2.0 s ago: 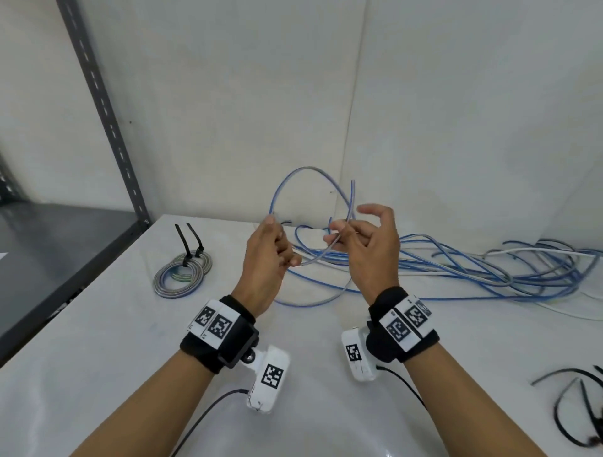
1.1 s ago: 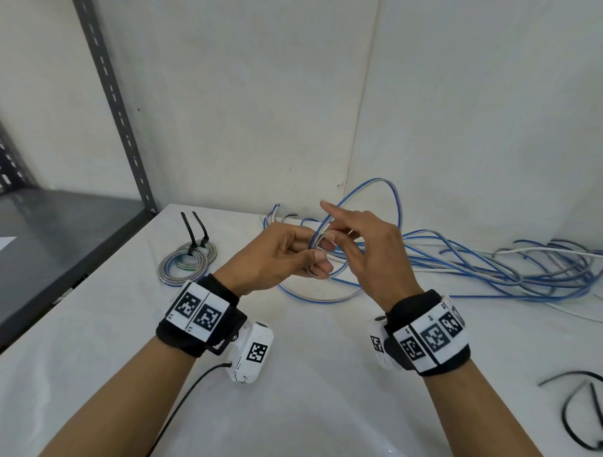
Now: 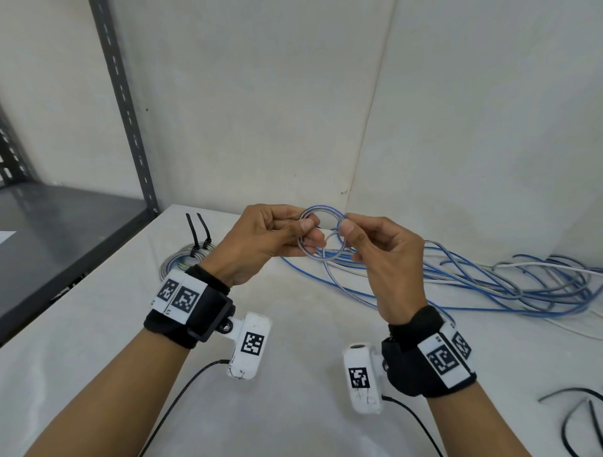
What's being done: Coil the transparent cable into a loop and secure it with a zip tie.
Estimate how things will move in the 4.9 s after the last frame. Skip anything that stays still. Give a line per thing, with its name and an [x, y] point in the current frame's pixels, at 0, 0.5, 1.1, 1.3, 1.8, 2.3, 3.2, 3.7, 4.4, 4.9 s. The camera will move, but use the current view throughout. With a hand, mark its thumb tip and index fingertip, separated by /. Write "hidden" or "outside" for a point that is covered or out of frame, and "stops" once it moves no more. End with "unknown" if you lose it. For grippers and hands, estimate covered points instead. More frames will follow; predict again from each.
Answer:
transparent blue-tinted cable: [322, 233] [326, 228] [325, 267] [323, 244] [319, 258] [313, 231] [326, 281] [327, 240] [318, 281] [325, 233]
left hand: [311, 224]/[318, 225] [313, 222]/[322, 221] [324, 221]/[319, 252] [311, 206]/[305, 233] [313, 226]/[307, 253] [292, 190]/[286, 223] [333, 267]/[330, 264] [320, 222]/[321, 225] [320, 276]/[320, 271] [315, 223]/[315, 224]
right hand: [350, 224]/[350, 221] [350, 228]/[350, 219] [332, 243]/[327, 238] [346, 230]/[346, 231] [336, 249]/[334, 245] [343, 234]/[342, 234] [336, 267]/[341, 262] [354, 224]/[356, 225] [328, 265]/[323, 260] [358, 226]/[352, 205]

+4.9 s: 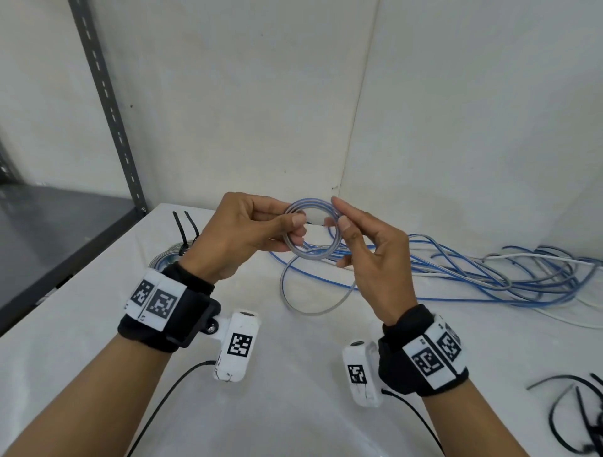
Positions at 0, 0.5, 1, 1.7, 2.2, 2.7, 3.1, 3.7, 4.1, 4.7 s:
transparent blue-tinted cable: [312, 228] [317, 255] [301, 223] [310, 257] [316, 219] [309, 255] [319, 226] [316, 240] [327, 241] [323, 232]
left hand: [301, 218]/[302, 219] [314, 219]/[314, 250] [275, 177]/[276, 216] [308, 235]/[308, 239] [296, 204]/[301, 210] [305, 241]/[304, 235] [304, 220]/[304, 217] [306, 229]/[303, 224] [312, 244]/[314, 230] [308, 233]/[306, 221]
right hand: [344, 220]/[338, 199] [331, 237]/[327, 233] [326, 229]/[327, 216] [334, 236]/[327, 226] [342, 222]/[343, 208] [336, 236]/[328, 224] [350, 222]/[344, 206] [342, 226]/[344, 220] [350, 222]/[352, 218] [352, 223]/[351, 220]

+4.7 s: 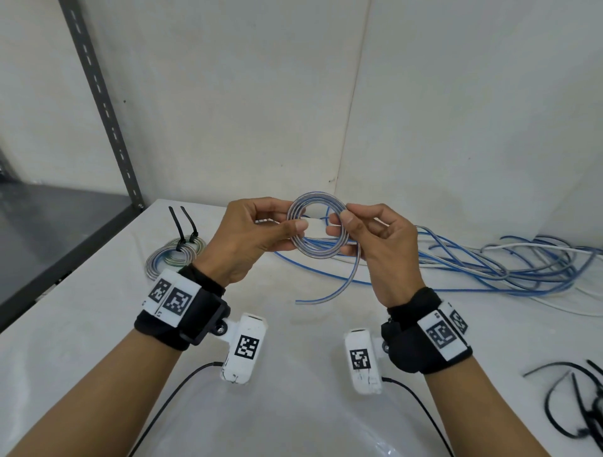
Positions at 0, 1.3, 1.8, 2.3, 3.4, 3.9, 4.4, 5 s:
transparent blue-tinted cable: [318, 224] [308, 262] [314, 226] [306, 260] [312, 259] [309, 251] [317, 261] [316, 260]
left hand: [303, 226]/[301, 214] [306, 250]/[306, 246] [298, 211]/[296, 212] [311, 220]/[307, 238] [314, 213]/[310, 252] [310, 208]/[302, 244] [311, 250]/[312, 247] [309, 245]/[308, 252]
right hand: [347, 214]/[346, 211] [327, 244]/[323, 237] [345, 216]/[343, 202] [324, 239]/[314, 225] [328, 241]/[332, 230] [325, 233]/[328, 225] [328, 251]/[332, 239] [332, 248]/[334, 235]

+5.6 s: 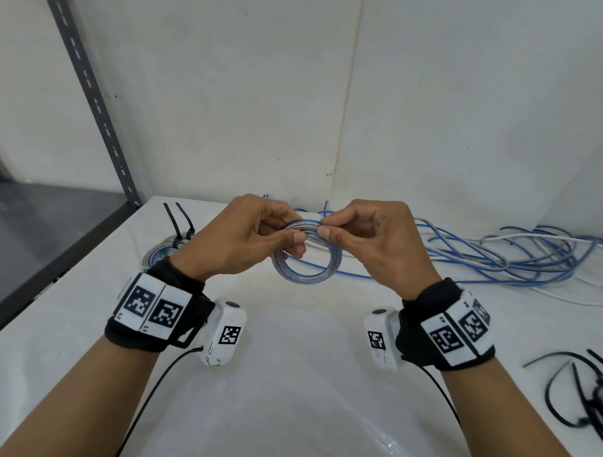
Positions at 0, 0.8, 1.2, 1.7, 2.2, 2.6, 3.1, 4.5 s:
transparent blue-tinted cable: [306, 253] [314, 264] [393, 311] [408, 336] [345, 268] [313, 253] [303, 243] [318, 251]
black zip tie: hidden hidden hidden [525, 350] [403, 250] [335, 210] [318, 225] [328, 240]
left hand: [302, 234]/[303, 238] [312, 227]/[315, 256] [400, 274]/[396, 301] [417, 299]/[410, 326] [332, 234]/[337, 257] [303, 224]/[304, 238] [296, 211]/[301, 220] [319, 225]/[322, 231]
right hand: [323, 232]/[325, 229] [331, 254]/[334, 246] [422, 293]/[422, 276] [546, 344]/[538, 334] [392, 243]/[399, 235] [322, 222]/[333, 224] [326, 218]/[320, 218] [334, 220]/[330, 222]

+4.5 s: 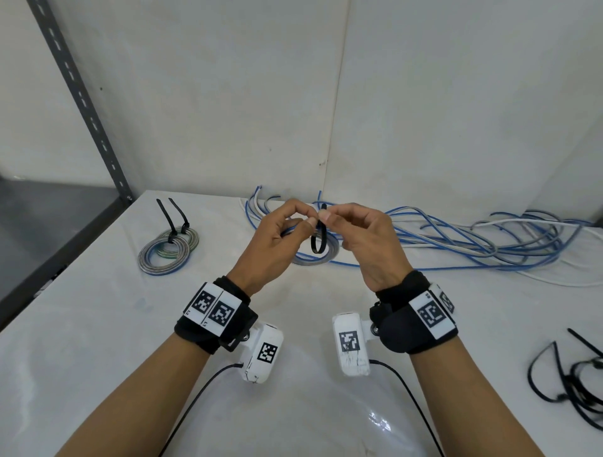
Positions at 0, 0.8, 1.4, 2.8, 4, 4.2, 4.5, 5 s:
transparent blue-tinted cable: [311, 244] [330, 273] [337, 279] [152, 279] [142, 276] stops
black zip tie: [320, 234] [347, 229] [352, 230] [138, 235] [153, 232] stops
second transparent blue-tinted cable: hidden hidden hidden [330, 267] [291, 261] [301, 231] [333, 172] [326, 15]
left hand: [311, 219]/[315, 225] [338, 238]/[333, 251] [345, 244]/[339, 252] [139, 271]/[134, 272] [284, 270]/[280, 241] [309, 229]/[281, 243] [248, 137]/[236, 171] [209, 137]/[213, 176]
right hand: [326, 213]/[323, 215] [357, 200]/[356, 204] [363, 201]/[361, 204] [169, 278]/[179, 266] [308, 263]/[310, 261] [317, 226]/[319, 234] [405, 221]/[403, 229] [408, 85]/[384, 104]

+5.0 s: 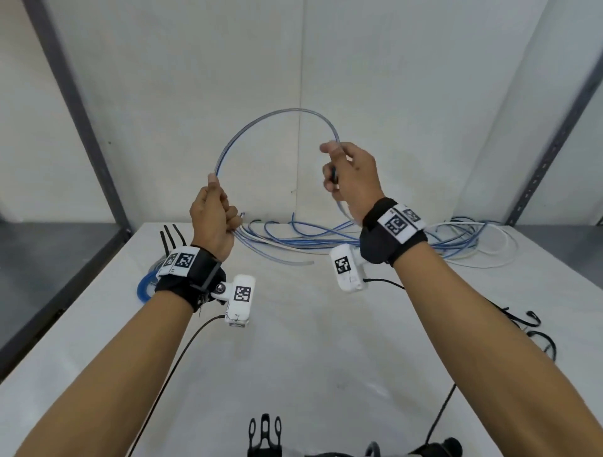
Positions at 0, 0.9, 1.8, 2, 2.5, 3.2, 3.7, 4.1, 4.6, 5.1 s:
second transparent blue-tinted cable: [283, 111] [292, 80] [279, 198] [291, 187] [281, 218] [283, 235] [274, 218] [276, 228] [262, 211] [273, 229]
left hand: [212, 176]/[217, 202] [235, 167]/[250, 191] [240, 209]/[247, 222] [254, 213]/[267, 219] [275, 235]/[279, 240] [281, 239]/[283, 239] [267, 214]/[272, 218] [269, 214]/[274, 230] [245, 190]/[253, 210] [264, 205]/[265, 226]
right hand: [335, 140]/[323, 151] [342, 135]/[329, 145] [306, 208]/[314, 202] [298, 207]/[295, 203] [288, 224]/[282, 213] [284, 228]/[286, 225] [292, 212]/[289, 208] [284, 225]/[283, 219] [284, 210]/[285, 206] [282, 220]/[278, 216]

